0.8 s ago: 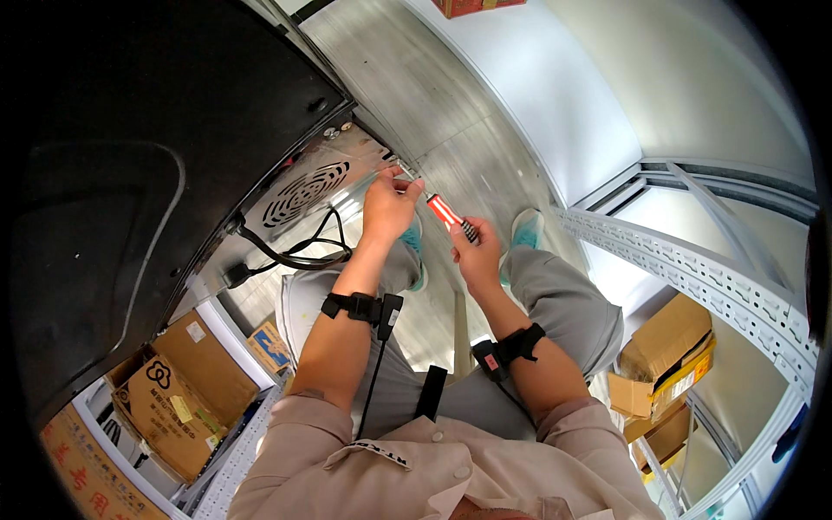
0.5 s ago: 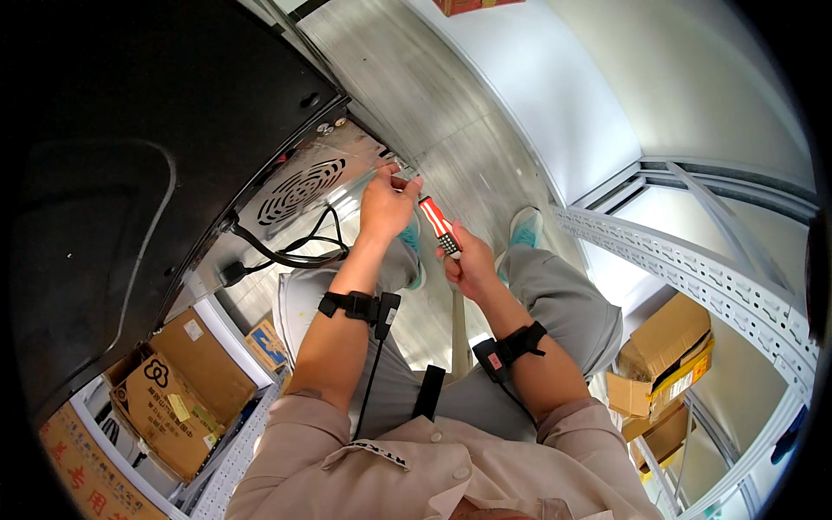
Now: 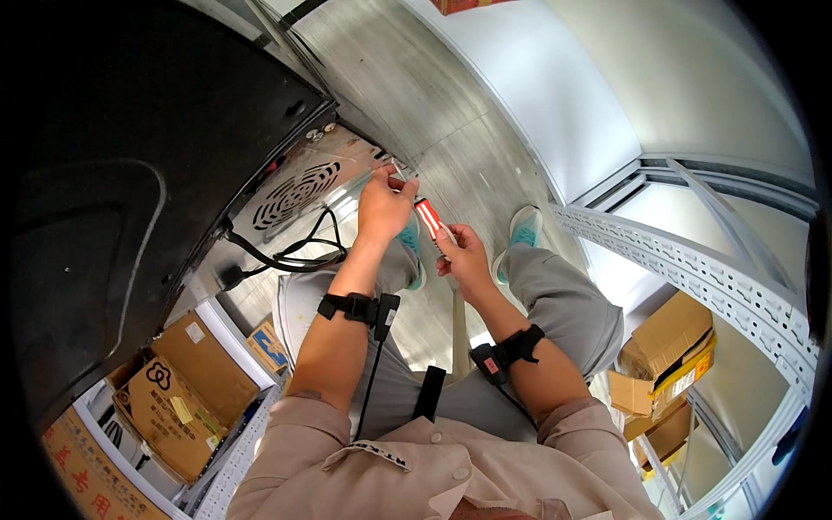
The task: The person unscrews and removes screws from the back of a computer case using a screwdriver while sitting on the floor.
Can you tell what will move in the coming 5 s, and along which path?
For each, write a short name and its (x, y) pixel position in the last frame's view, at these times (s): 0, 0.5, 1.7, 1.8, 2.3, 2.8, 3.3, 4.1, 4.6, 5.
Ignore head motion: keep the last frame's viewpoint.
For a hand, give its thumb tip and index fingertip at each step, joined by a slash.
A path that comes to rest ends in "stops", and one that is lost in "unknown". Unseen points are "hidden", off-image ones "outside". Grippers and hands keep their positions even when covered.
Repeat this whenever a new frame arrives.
red and white striped screwdriver: (428, 214) (427, 215) (479, 285) (489, 303) (496, 510) (596, 449) hidden hidden hidden hidden
left hand: (414, 182)/(395, 171) (415, 182)/(396, 173) (472, 236)/(438, 179) (483, 255)/(449, 187) outside (541, 428)/(551, 374) unknown
right hand: (441, 229)/(443, 230) (446, 225)/(438, 232) (479, 323)/(476, 311) (482, 340)/(480, 326) outside/(486, 500) (547, 470)/(568, 453) unknown

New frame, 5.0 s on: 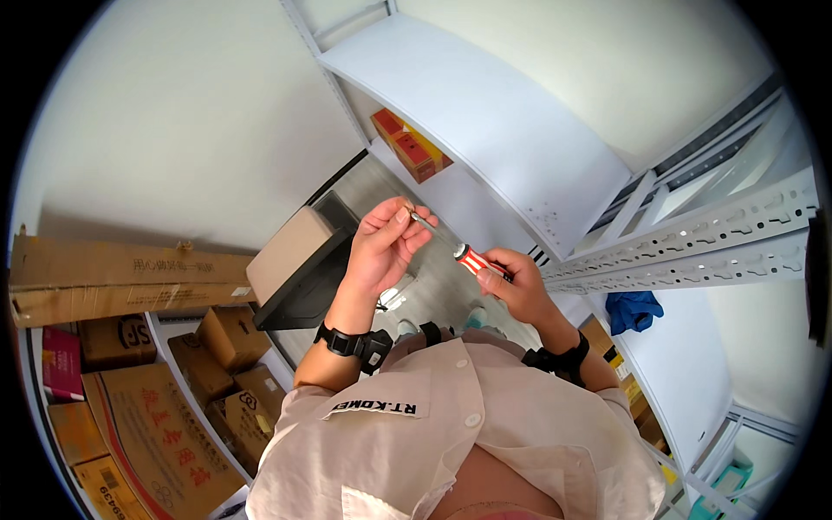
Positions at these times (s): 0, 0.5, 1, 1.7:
red and white striped screwdriver: (469, 259) (406, 266) (423, 275) (417, 326)
small metal screw: (411, 208) (339, 232) (376, 243) (387, 311)
left hand: (400, 210)/(411, 205) (332, 231)/(343, 225) (368, 243)/(375, 242) (384, 310)/(386, 306)
right hand: (480, 274)/(477, 275) (415, 283)/(416, 279) (425, 290)/(432, 279) (424, 333)/(423, 323)

